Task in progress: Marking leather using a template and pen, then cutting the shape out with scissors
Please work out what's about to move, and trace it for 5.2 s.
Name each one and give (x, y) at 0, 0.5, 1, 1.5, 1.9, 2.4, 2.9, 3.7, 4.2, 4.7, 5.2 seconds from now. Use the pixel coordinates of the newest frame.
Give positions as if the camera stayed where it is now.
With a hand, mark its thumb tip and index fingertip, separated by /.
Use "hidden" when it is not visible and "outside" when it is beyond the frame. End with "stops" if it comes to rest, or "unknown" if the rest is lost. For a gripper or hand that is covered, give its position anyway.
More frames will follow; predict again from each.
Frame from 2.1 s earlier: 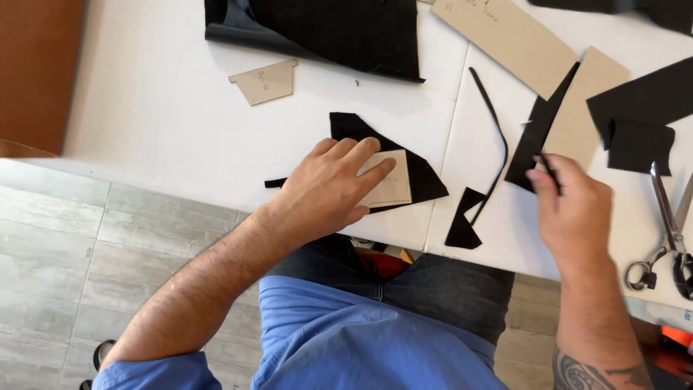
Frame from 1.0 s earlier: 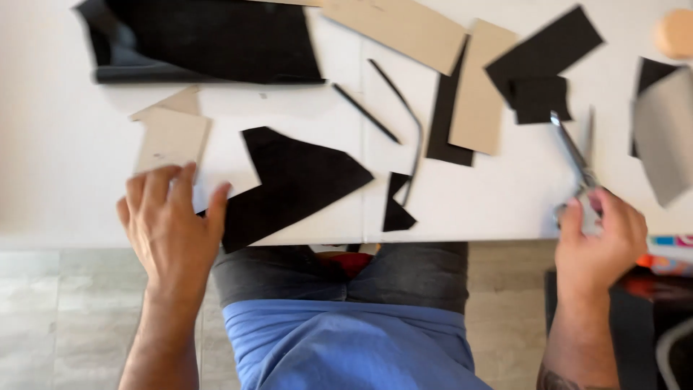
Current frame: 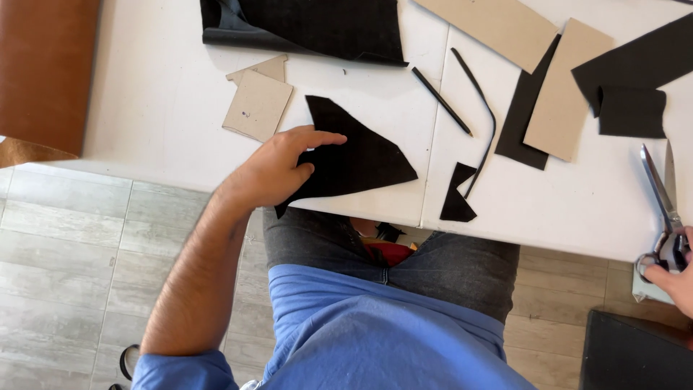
black leather piece: (349, 155) (350, 142) (377, 150) (402, 152) (403, 150) (403, 154) (403, 156) stops
metal scissors: (669, 222) (675, 237) (460, 277) (452, 241) (449, 234) (449, 236) (448, 238) (448, 251) (446, 252) (446, 253) (444, 241)
left hand: (301, 169)/(345, 137) (311, 164)/(338, 130) (318, 186)/(335, 154) (331, 210)/(349, 182) (332, 207)/(350, 181) (332, 207)/(352, 183) (332, 209)/(352, 185) (336, 210)/(356, 186) (334, 208)/(354, 184) (334, 209)/(353, 185) (335, 212)/(360, 190)
right hand: (647, 264)/(673, 231) (649, 278)/(661, 243) (473, 345)/(442, 279) (432, 277)/(428, 251) (430, 273)/(429, 250) (431, 275)/(429, 250) (429, 275)/(428, 250) (438, 280)/(435, 269) (439, 281)/(435, 274) (434, 282)/(430, 270) (432, 271)/(428, 258)

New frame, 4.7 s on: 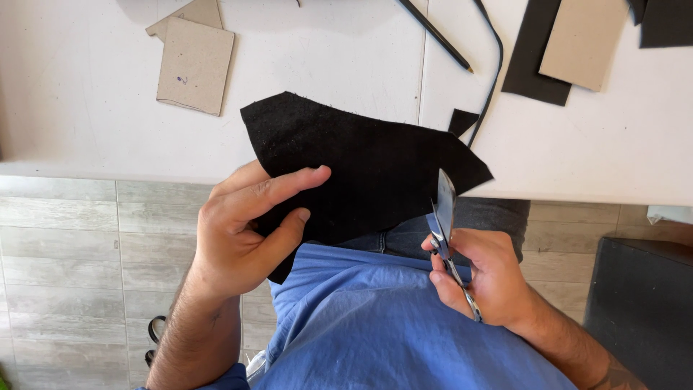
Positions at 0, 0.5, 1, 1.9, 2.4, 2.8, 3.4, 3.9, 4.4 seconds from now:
black leather piece: (355, 170) (360, 175) (362, 175) (366, 183) (355, 181) (355, 185) stops
metal scissors: (444, 241) (441, 227) (441, 229) (443, 224) (442, 223) (442, 225) (443, 216) (443, 217) (441, 208)
left hand: (301, 203)/(318, 174) (303, 205)/(328, 178) (303, 205)/(326, 176) (309, 209)/(336, 182) (310, 209)/(336, 181) (310, 213)/(334, 184) (316, 214)/(345, 189) stops
right hand: (433, 265)/(428, 251) (430, 253)/(425, 237) (433, 255)/(428, 245) (428, 249)/(437, 255) (433, 252)/(433, 248) (429, 253)/(427, 243) (428, 243)/(443, 250) (433, 248)/(443, 258) (426, 239)/(446, 245)

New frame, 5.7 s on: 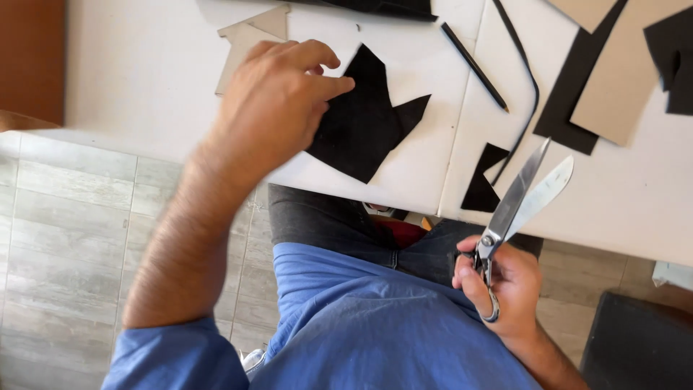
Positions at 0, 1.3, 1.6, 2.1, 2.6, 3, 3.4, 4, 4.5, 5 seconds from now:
black leather piece: (355, 121) (311, 174) (323, 176) (328, 183) (334, 185) (335, 187) (337, 188) (345, 197) stops
metal scissors: (498, 230) (417, 263) (412, 270) (396, 263) (398, 259) (399, 261) (401, 263) stops
left hand: (318, 98)/(355, 87) (312, 218)/(318, 180) (317, 219)/(313, 170) (344, 212)/(304, 172) (351, 214)/(312, 175) (351, 215)/(314, 176) (352, 216)/(315, 177) (357, 225)/(319, 183) (365, 228)/(330, 189) (363, 228)/(329, 188)
right hand: (462, 262)/(459, 251) (405, 291)/(405, 278) (404, 299)/(399, 285) (392, 293)/(384, 279) (393, 288)/(387, 276) (396, 289)/(390, 277) (399, 290)/(393, 281) (397, 294)/(391, 281) (397, 286)/(392, 274) (400, 287)/(396, 280)

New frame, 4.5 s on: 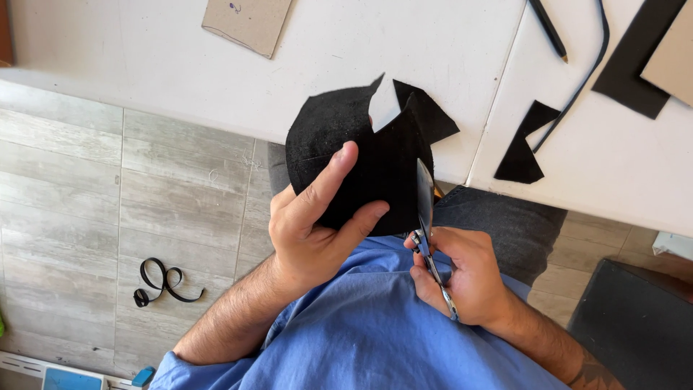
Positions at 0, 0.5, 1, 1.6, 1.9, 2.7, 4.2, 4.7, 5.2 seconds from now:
black leather piece: (368, 165) (368, 164) (372, 171) (379, 176) (378, 176) (380, 183) (386, 192) (386, 191) (391, 189)
metal scissors: (423, 236) (423, 236) (426, 237) (432, 227) (430, 228) (436, 222) (440, 210) (441, 210) (445, 209)
left hand: (383, 199)/(345, 153) (381, 200)/(344, 151) (386, 208)/(349, 156) (392, 212)/(356, 159) (392, 214)/(354, 158) (396, 225)/(362, 165) (404, 232)/(376, 166) (404, 232)/(377, 168) (408, 230)/(383, 164)
right hand: (414, 263)/(409, 249) (417, 263)/(411, 256) (413, 262)/(413, 256) (415, 254)/(430, 262) (418, 256)/(425, 262) (420, 258)/(433, 259) (423, 244)/(445, 250) (427, 246)/(445, 255) (424, 242)/(447, 250)

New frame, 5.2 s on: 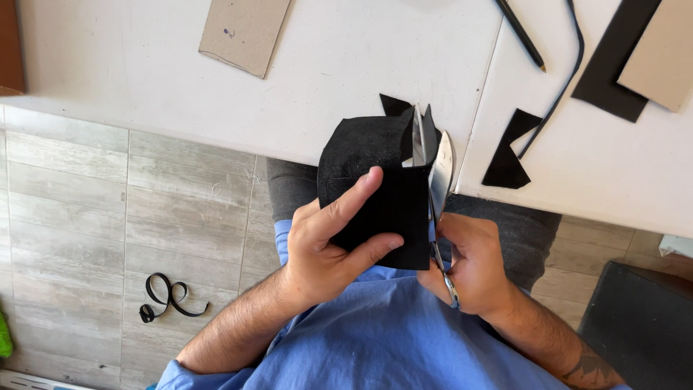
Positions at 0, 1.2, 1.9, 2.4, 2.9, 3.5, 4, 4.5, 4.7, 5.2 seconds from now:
black leather piece: (381, 197) (374, 122) (397, 200) (394, 198) (395, 198) (395, 202) (399, 205) (406, 193) (402, 212) (398, 215)
metal scissors: (436, 214) (454, 244) (450, 259) (446, 255) (445, 254) (446, 260) (448, 259) (449, 252) (448, 246) (444, 247)
left hand: (399, 237)/(372, 174) (368, 143)/(400, 47) (372, 232)/(436, 148) (370, 230)/(432, 143) (371, 232)/(433, 145) (373, 236)/(433, 151) (374, 243)/(440, 151) (400, 183)/(414, 119) (407, 192)/(417, 114) (402, 197)/(408, 119)
right hand: (417, 247)/(440, 255) (446, 279)/(440, 267) (448, 288)/(439, 278) (446, 284)/(438, 273) (448, 285)/(442, 275) (446, 289)/(442, 282) (447, 287)/(441, 277) (444, 280)/(440, 272) (441, 280)/(435, 267) (435, 277)/(430, 265)

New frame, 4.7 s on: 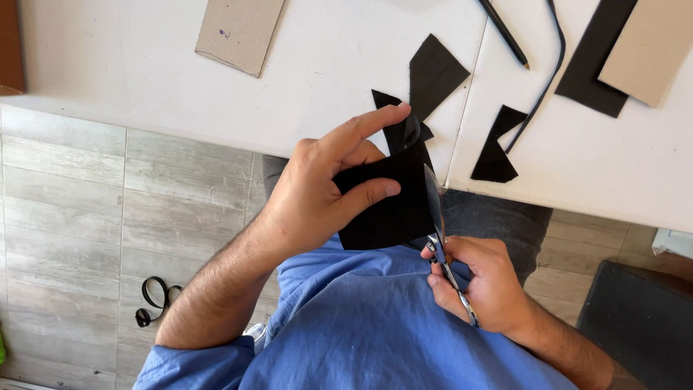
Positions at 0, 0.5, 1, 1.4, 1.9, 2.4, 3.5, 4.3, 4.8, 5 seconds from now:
black leather piece: (390, 204) (387, 208) (381, 211) (376, 212) (382, 206) (385, 215) (383, 207) (383, 210) (393, 196) (433, 133)
metal scissors: (439, 241) (434, 241) (433, 241) (431, 242) (427, 245) (426, 242) (422, 232) (425, 216) (437, 202) (468, 174)
left hand: (395, 185)/(403, 109) (391, 191)/(395, 114) (384, 189)/(385, 110) (379, 189)/(382, 109) (383, 181)/(387, 104) (381, 191)/(380, 107) (379, 183)/(372, 98) (383, 183)/(382, 89) (403, 161)/(401, 56) (414, 123)/(395, 10)
right hand: (432, 274)/(426, 261) (426, 271)/(421, 259) (429, 269)/(425, 261) (432, 271)/(426, 264) (422, 274)/(419, 266) (421, 267)/(416, 258) (421, 268)/(419, 263) (420, 247)/(435, 255) (426, 239)/(447, 250) (441, 210)/(436, 206)

